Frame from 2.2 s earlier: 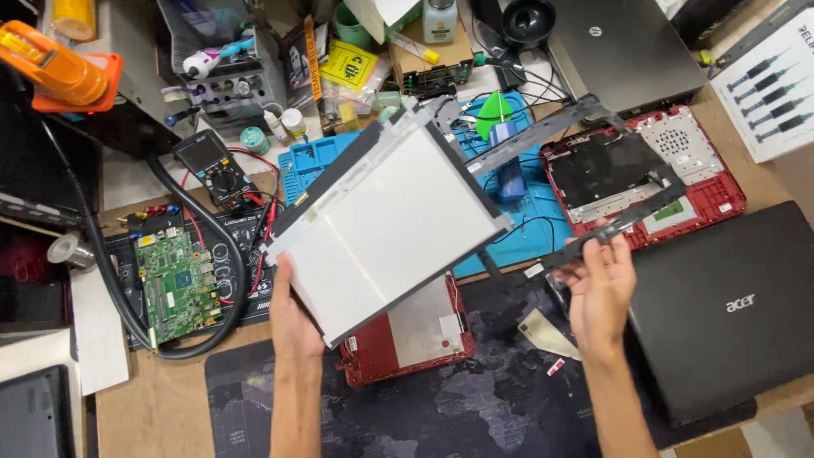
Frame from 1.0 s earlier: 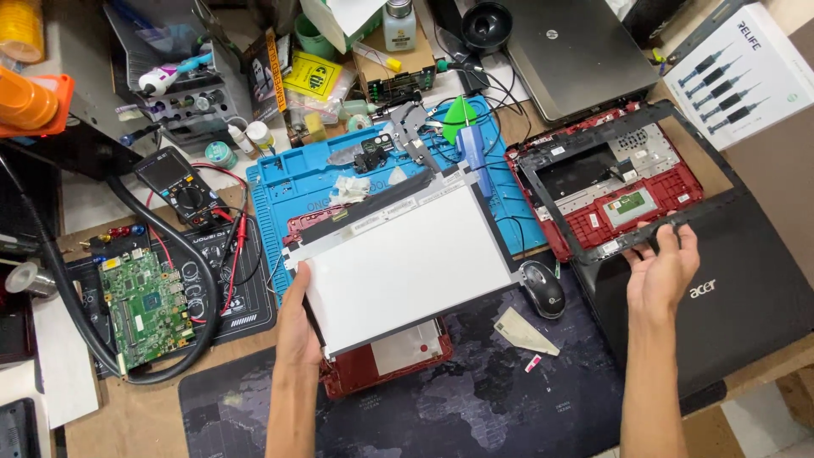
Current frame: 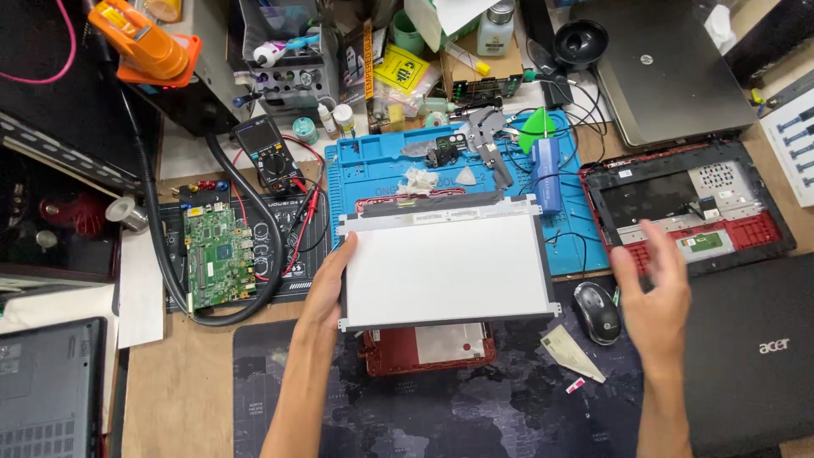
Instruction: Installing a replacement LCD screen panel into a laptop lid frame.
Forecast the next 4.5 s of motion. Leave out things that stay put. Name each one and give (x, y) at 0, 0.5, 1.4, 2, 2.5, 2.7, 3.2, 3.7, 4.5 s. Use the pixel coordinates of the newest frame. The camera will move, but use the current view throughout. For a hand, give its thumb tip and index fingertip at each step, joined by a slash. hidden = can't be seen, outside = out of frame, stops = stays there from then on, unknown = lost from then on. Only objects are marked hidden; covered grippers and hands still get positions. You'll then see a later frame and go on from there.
LCD screen panel: (445, 263) (419, 257) (326, 318) (367, 317) (352, 295) (345, 294) (267, 291) (289, 299) (304, 290)
left hand: (354, 236)/(376, 245) (289, 228)/(349, 222) (297, 299)/(321, 290) (327, 304)/(345, 301) (313, 281)/(328, 280) (306, 281)/(322, 277) (224, 280)/(245, 288) (249, 281)/(256, 303) (265, 271)/(270, 294)
right hand: (620, 252)/(641, 224) (517, 261)/(514, 242) (490, 278)/(485, 263) (485, 267)/(481, 257) (489, 246)/(484, 241) (481, 245)/(481, 238) (395, 265)/(391, 253) (371, 256)/(373, 245) (377, 259)/(376, 250)

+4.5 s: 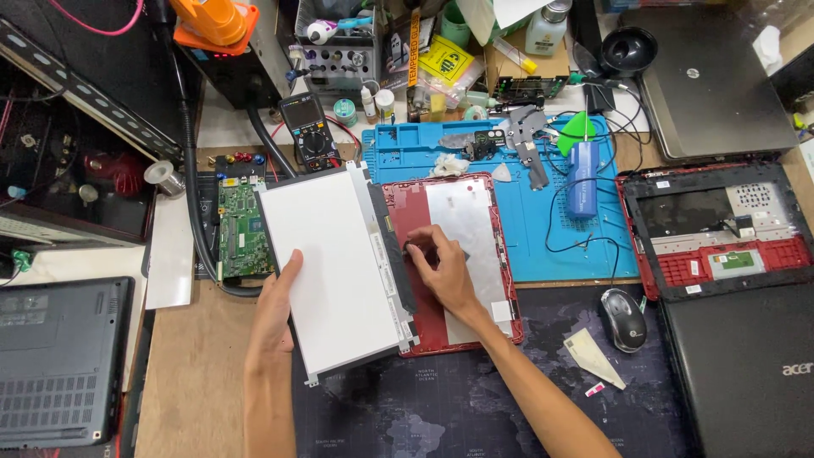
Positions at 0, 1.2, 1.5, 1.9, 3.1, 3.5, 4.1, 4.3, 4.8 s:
LCD screen panel: (334, 270) (335, 266) (337, 265) (340, 267) (339, 281) stops
left hand: (301, 247)/(299, 271) (297, 243)/(289, 265) (307, 239)/(301, 264) (311, 239)/(315, 270) (334, 261)/(333, 290) (334, 261)/(334, 288) (342, 261)/(329, 281) stops

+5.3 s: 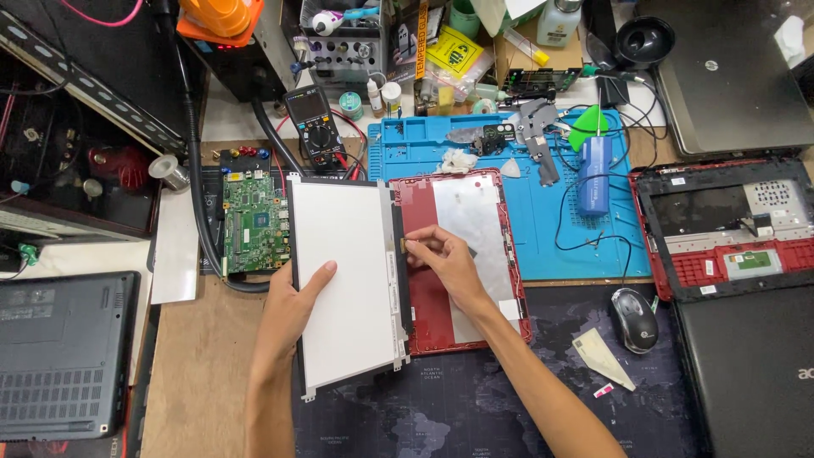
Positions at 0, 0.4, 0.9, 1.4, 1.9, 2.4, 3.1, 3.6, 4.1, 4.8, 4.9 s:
LCD screen panel: (347, 282) (353, 279) (366, 274) (370, 273) (376, 272) (380, 269) (402, 267) (432, 271) (439, 272) (453, 268) (455, 268)
display cable with connector: (404, 246) (408, 244) (416, 239) (418, 239) (420, 238) (421, 237) hidden hidden hidden hidden hidden
left hand: (346, 256)/(336, 275) (347, 251)/(342, 270) (351, 250)/(351, 261) (358, 251)/(361, 255) (361, 244)/(372, 242) (364, 243)/(373, 237) (410, 249)/(408, 219) (434, 268)/(435, 225) (454, 300)/(439, 230) (466, 285)/(448, 221) (475, 281)/(456, 216)
right hand: (407, 245)/(406, 235) (411, 245)/(409, 234) (417, 239)/(418, 233) (419, 238)/(420, 233) (418, 238)/(419, 232) (419, 237)/(420, 230) (419, 252)/(424, 228) (436, 234)/(427, 196) (433, 238)/(439, 195) (482, 223)/(445, 220) (481, 223)/(440, 219)

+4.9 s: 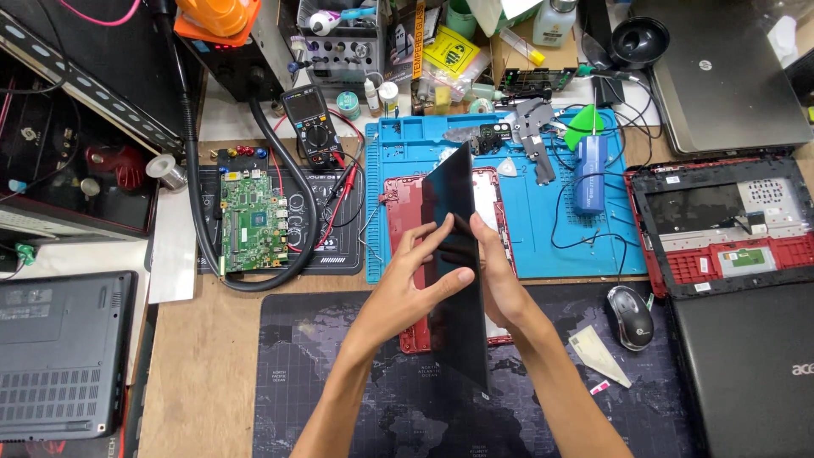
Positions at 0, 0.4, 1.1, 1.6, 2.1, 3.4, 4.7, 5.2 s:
LCD screen panel: (454, 265) (458, 263) (471, 263) (479, 259) (467, 255) (457, 260) stops
left hand: (474, 277)/(454, 213) (480, 271)/(461, 208) (481, 279)/(470, 225) (398, 246)/(401, 222) (388, 252)/(393, 232) (406, 265)/(406, 240) (411, 270)/(406, 240) (414, 272)/(407, 239)
right hand: (480, 221)/(439, 217) (489, 220)/(449, 218) (519, 197)/(453, 206) (531, 215)/(486, 208) (517, 212)/(479, 208) (498, 217)/(496, 212) (474, 237)/(487, 214) (468, 242)/(482, 216)

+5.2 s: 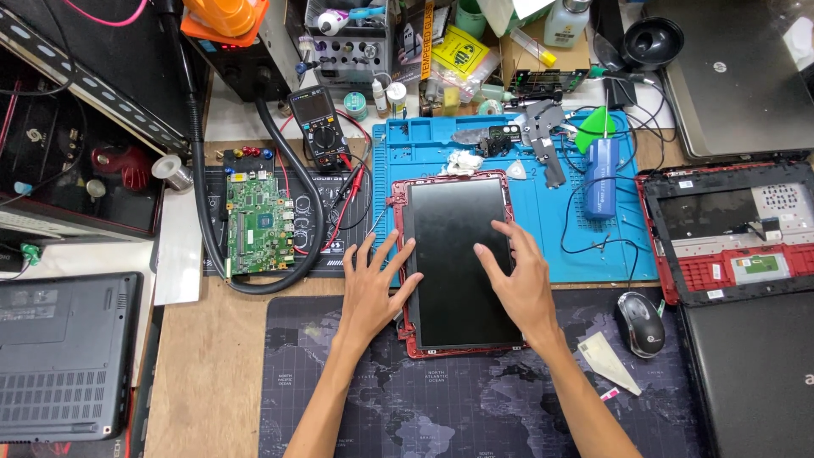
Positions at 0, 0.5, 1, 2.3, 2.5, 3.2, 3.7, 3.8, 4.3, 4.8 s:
right hand: (477, 247)/(491, 220) (447, 278)/(463, 238) (433, 294)/(451, 249) (500, 227)/(507, 207) (512, 224)/(510, 207) (504, 204)/(509, 206) (501, 206)/(512, 207) (498, 210)/(512, 207) (476, 237)/(496, 207) (472, 243)/(489, 212)

